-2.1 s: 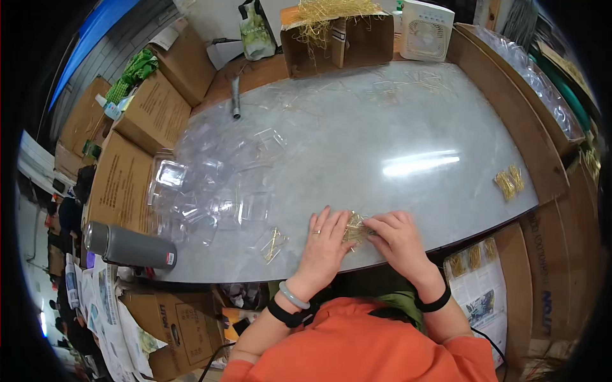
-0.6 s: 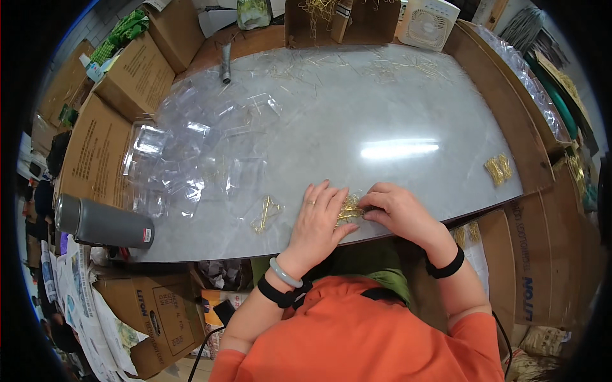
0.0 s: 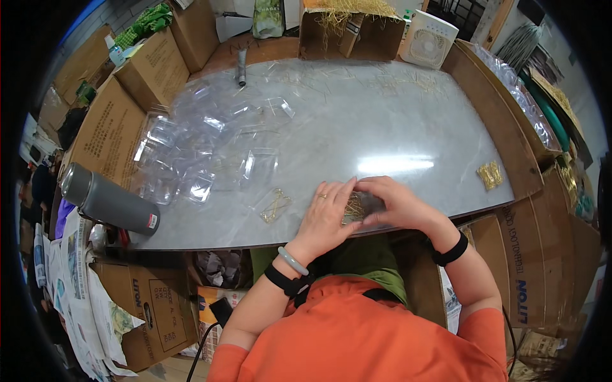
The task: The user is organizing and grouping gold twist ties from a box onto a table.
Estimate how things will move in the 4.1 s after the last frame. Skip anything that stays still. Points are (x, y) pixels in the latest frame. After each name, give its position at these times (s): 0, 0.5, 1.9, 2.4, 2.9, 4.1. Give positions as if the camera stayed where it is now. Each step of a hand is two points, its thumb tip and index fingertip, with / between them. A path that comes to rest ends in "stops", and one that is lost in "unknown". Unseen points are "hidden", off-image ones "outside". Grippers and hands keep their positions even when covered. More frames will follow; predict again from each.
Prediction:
bundle of gold twist ties: (355, 205) (336, 214) (341, 209) (341, 208) (364, 208) (348, 209)
left hand: (356, 221)/(353, 180) (333, 233)/(323, 187) (327, 217)/(320, 199) (340, 222)/(335, 198) (356, 225)/(356, 187) (329, 227)/(325, 193)
right hand: (366, 220)/(359, 192) (350, 225)/(345, 203) (348, 219)/(346, 199) (348, 221)/(346, 194) (381, 219)/(376, 193) (357, 223)/(355, 195)

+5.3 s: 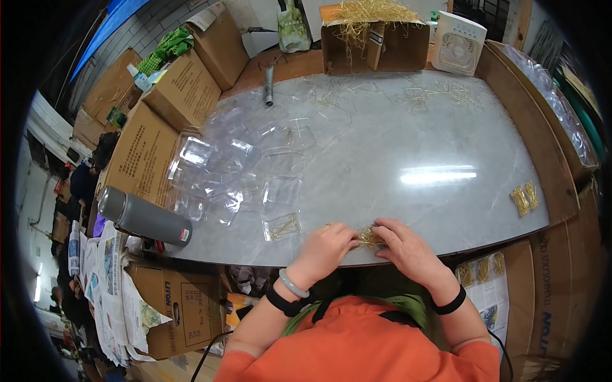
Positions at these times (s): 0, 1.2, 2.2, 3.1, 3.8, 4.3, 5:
bundle of gold twist ties: (369, 237) (391, 235) (370, 238) (371, 237) (374, 235) (367, 234) (336, 285)
clear plastic tray: (282, 227) (282, 227) (282, 227) (282, 227) (282, 227) (302, 241) (337, 287)
left hand: (356, 243)/(354, 237) (382, 252)/(387, 223) (297, 256)/(293, 246) (349, 245)/(346, 238) (295, 236)/(292, 230) (280, 238)/(280, 244) (324, 279)/(326, 282)
right hand: (379, 254)/(378, 230) (393, 250)/(397, 217) (382, 248)/(381, 229) (382, 247)/(380, 226) (385, 246)/(384, 231) (376, 243)/(378, 230) (351, 291)/(345, 280)

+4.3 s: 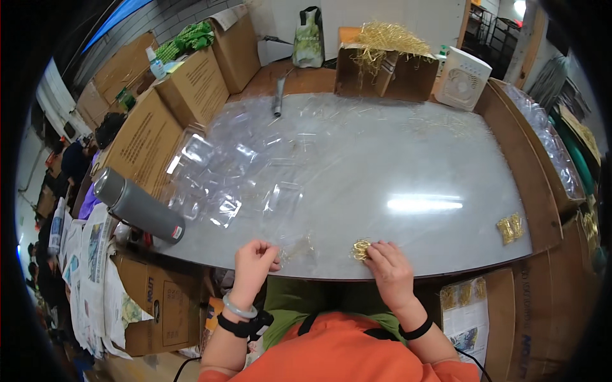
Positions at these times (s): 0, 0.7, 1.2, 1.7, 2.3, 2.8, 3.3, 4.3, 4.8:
bundle of gold twist ties: (361, 250) (326, 298) (340, 257) (351, 255) (348, 258) (346, 260) (343, 257) (324, 255) (315, 253)
clear plastic tray: (297, 252) (328, 299) (339, 261) (351, 258) (348, 259) (346, 261) (343, 257) (323, 255) (313, 254)
loose gold twist ties: (442, 124) (442, 124) (442, 124) (442, 124) (442, 124) (442, 124) (442, 124) (442, 124) (372, 138)
left hand: (276, 247)/(275, 252) (315, 291)/(316, 294) (329, 250)/(319, 235) (350, 273)/(344, 242) (347, 274)/(344, 246) (348, 274)/(342, 249) (337, 273)/(336, 250) (303, 269)/(301, 253) (309, 267)/(307, 249)
right hand: (369, 260)/(372, 248) (341, 304)/(336, 293) (347, 261)/(348, 244) (357, 281)/(362, 252) (364, 259)/(366, 255) (359, 259)/(362, 245) (365, 251)/(369, 223) (442, 124)/(450, 116) (362, 169)/(362, 148)

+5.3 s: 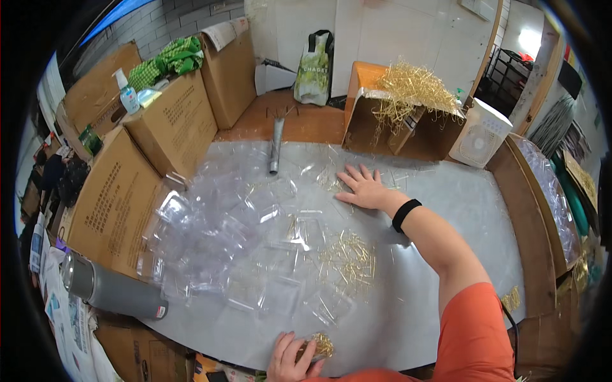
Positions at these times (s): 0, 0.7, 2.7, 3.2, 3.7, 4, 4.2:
bundle of gold twist ties: (321, 346) (297, 334) (292, 336) stops
clear plastic tray: (320, 347) (296, 335) stops
bundle of gold twist ties: hidden (367, 285) (369, 331) (375, 340) (374, 342) (371, 344) (367, 347)
left hand: (316, 361)/(312, 343) (307, 343)/(289, 326) (362, 357)/(358, 326) (367, 358)/(370, 328) (363, 356)/(371, 332) stops
right hand: (338, 196)/(341, 172) (374, 334)/(374, 300) (385, 346)/(380, 332) (391, 347)/(387, 338) (387, 345)/(382, 328) (379, 348)/(382, 327) (370, 359)/(377, 337)

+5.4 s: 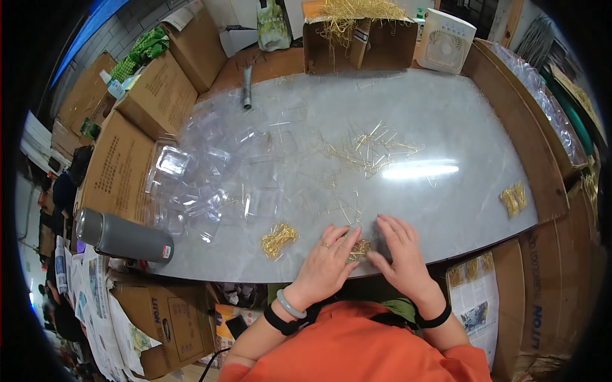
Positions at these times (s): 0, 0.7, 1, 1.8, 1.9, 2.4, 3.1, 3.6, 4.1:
bundle of gold twist ties: (360, 249) (362, 249) (358, 246) (339, 251) (342, 249) (338, 247) (357, 244) (354, 252) (368, 246)
left hand: (356, 263)/(358, 227) (361, 267)/(361, 232) (360, 266)/(358, 229) (329, 267)/(333, 225) (324, 269)/(329, 233) (335, 269)/(340, 256) (346, 254)/(346, 234) (351, 264)/(346, 234) (364, 271)/(360, 235)
right hand: (374, 254)/(378, 222) (383, 256)/(380, 247) (370, 251)/(368, 242) (356, 260)/(353, 239) (360, 261)/(359, 238) (344, 271)/(346, 239) (356, 261)/(359, 231) (365, 263)/(360, 240) (380, 263)/(380, 229)

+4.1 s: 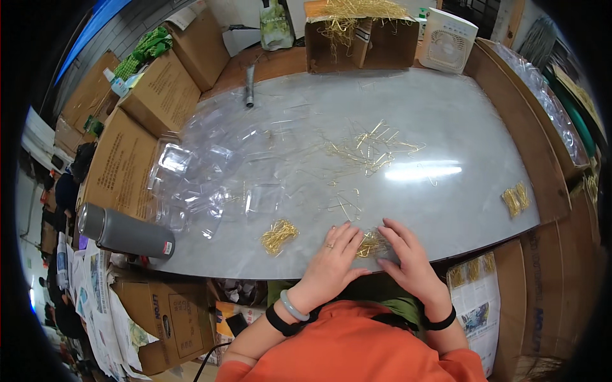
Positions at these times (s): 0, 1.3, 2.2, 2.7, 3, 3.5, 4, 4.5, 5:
bundle of gold twist ties: (368, 244) (354, 247) (352, 249) (360, 248) (356, 247) (354, 251) (355, 249) (376, 247) (374, 249)
left hand: (364, 269)/(360, 233) (338, 266)/(351, 227) (347, 265)/(346, 232) (352, 259)/(350, 227) (351, 258)/(349, 229) (349, 261)/(350, 227) (353, 264)/(352, 236) (363, 263)/(366, 229) (356, 259)/(364, 232)
right hand: (380, 261)/(380, 227) (364, 260)/(363, 228) (367, 253)/(358, 234) (365, 262)/(364, 227) (366, 259)/(364, 231) (364, 258)/(362, 236) (363, 257)/(359, 232) (374, 261)/(387, 218) (378, 264)/(386, 230)

